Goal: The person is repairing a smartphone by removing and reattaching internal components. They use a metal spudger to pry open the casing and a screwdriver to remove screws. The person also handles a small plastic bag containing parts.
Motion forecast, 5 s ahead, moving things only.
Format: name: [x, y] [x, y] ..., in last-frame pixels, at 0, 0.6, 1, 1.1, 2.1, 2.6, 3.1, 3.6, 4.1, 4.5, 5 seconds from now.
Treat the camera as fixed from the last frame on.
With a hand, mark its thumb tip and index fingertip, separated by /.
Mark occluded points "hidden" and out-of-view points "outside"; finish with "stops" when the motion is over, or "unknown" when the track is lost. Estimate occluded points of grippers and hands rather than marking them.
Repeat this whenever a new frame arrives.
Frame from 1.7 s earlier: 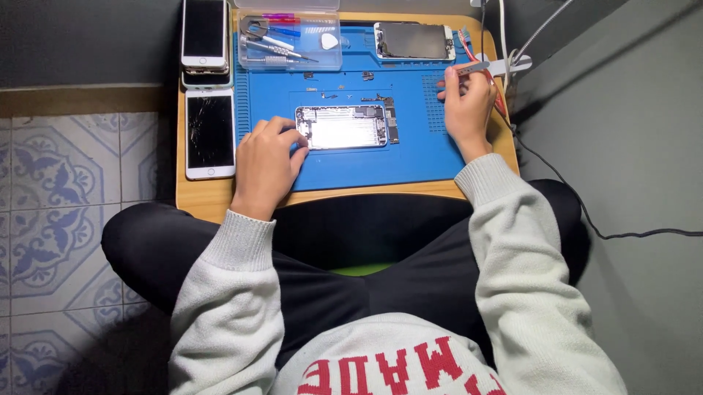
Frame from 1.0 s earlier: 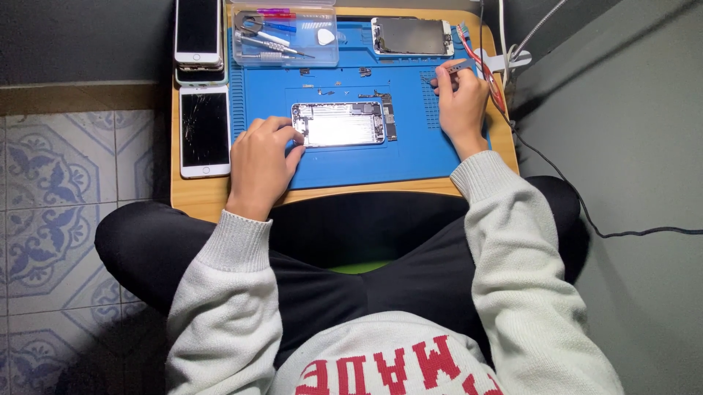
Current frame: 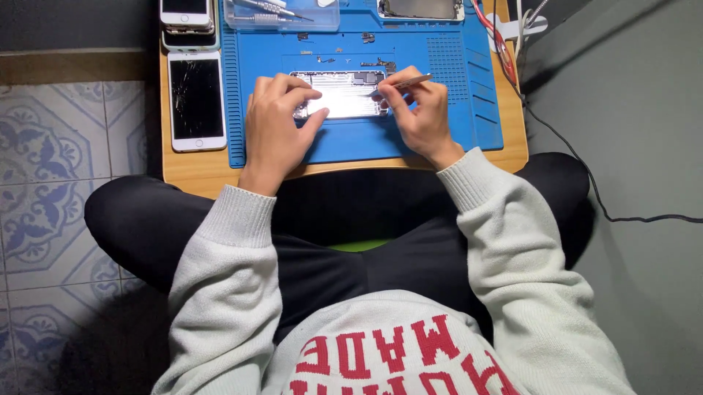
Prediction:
metal tweezers: [403, 84] [385, 99] [383, 101] [383, 100] [384, 102] [388, 98] [379, 112] stops
left hand: [326, 110]/[320, 98] [341, 116]/[336, 116] [343, 116]/[338, 115] [343, 115]/[339, 114] [340, 111]/[339, 111] [335, 106]/[338, 107] [337, 103]/[340, 102] [341, 106]/[342, 103] [341, 108]/[343, 106] [339, 107]/[344, 105] [339, 108]/[339, 110]
right hand: [383, 85]/[381, 90] [367, 103]/[365, 105] [365, 104]/[364, 105] [364, 105]/[363, 106] [366, 104]/[364, 105] [369, 101]/[368, 100] [359, 109]/[360, 111] [359, 112]/[359, 111] stops

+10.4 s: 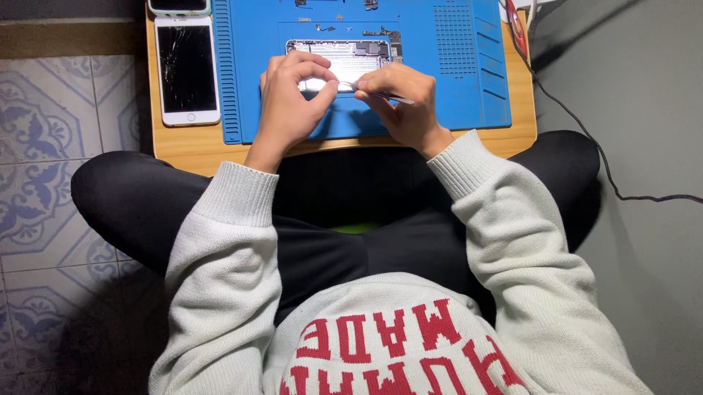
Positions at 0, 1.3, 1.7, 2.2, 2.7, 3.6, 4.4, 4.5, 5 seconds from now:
metal tweezers: [380, 93] [379, 90] [387, 73] [384, 74] [384, 74] [385, 71] stops
left hand: [335, 83]/[337, 87] [334, 80]/[334, 84] [309, 95]/[299, 51] [306, 89]/[299, 42] [309, 92]/[291, 27] [310, 92]/[284, 18] [292, 87]/[295, 25] stops
right hand: [356, 94]/[360, 93] [356, 93]/[358, 89] [368, 74]/[368, 75] [363, 74]/[363, 82] [361, 76]/[363, 83] [364, 72]/[363, 79] [363, 69]/[363, 78] stops

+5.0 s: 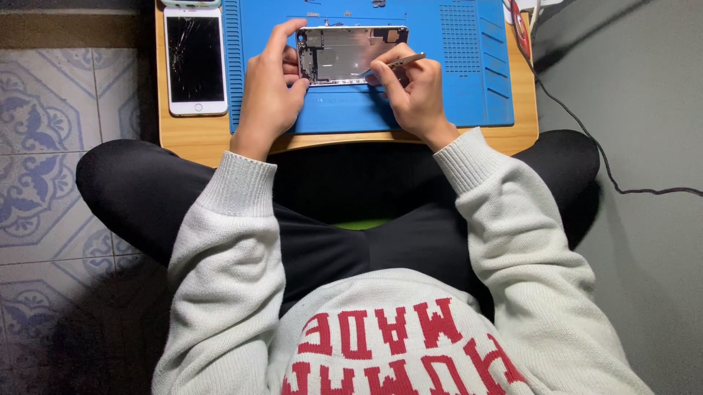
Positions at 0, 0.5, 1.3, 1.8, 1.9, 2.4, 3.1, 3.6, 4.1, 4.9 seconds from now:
metal tweezers: [395, 64] [395, 63] [396, 63] [391, 59] [380, 55] [353, 59] [350, 62] stops
right hand: [374, 62]/[375, 71] [372, 63]/[374, 71] [375, 63]/[376, 72] [368, 58]/[367, 68] [356, 56]/[358, 66] [331, 61]/[333, 73] [327, 65]/[329, 74] stops

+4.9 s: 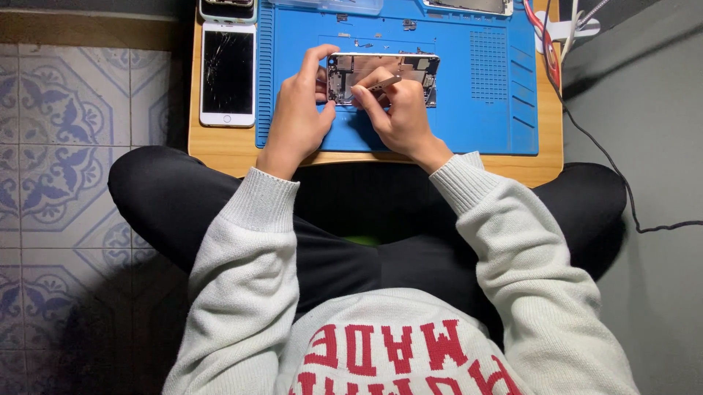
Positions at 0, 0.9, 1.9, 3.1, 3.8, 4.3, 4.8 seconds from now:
open phone housing: [381, 80] [380, 78] [380, 72] [380, 73] [382, 76] [355, 75] [378, 76]
metal tweezers: [378, 87] [397, 81] hidden [508, 47] [506, 53] stops
blue screwdriver: hidden hidden hidden hidden hidden outside [338, 29]
right hand: [355, 88]/[358, 93] [371, 79]/[372, 91] [523, 42]/[519, 36] [508, 51]/[509, 36] outside/[465, 10] outside unknown

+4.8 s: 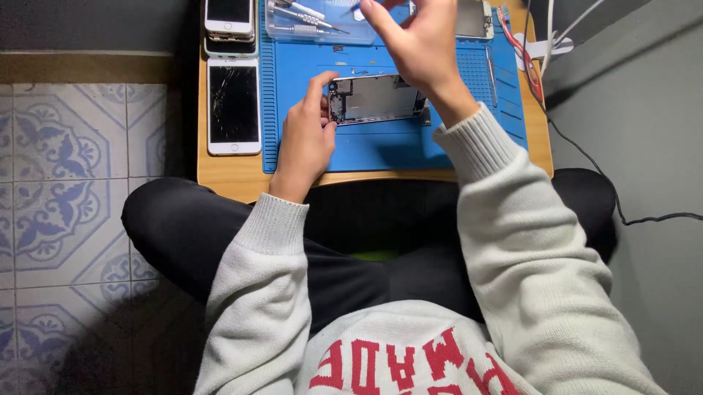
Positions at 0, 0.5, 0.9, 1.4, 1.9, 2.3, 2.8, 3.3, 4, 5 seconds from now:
blue screwdriver: [338, 59] [360, 113] [356, 95] [353, 97] [360, 96] [421, 61] [414, 76] [411, 80] stops
left hand: [330, 123]/[337, 74] [332, 123]/[337, 75] [333, 124]/[337, 76] [332, 124]/[337, 76] [334, 124]/[338, 79] [331, 124]/[338, 87] [370, 120]/[363, 109] [379, 115]/[375, 113] stops

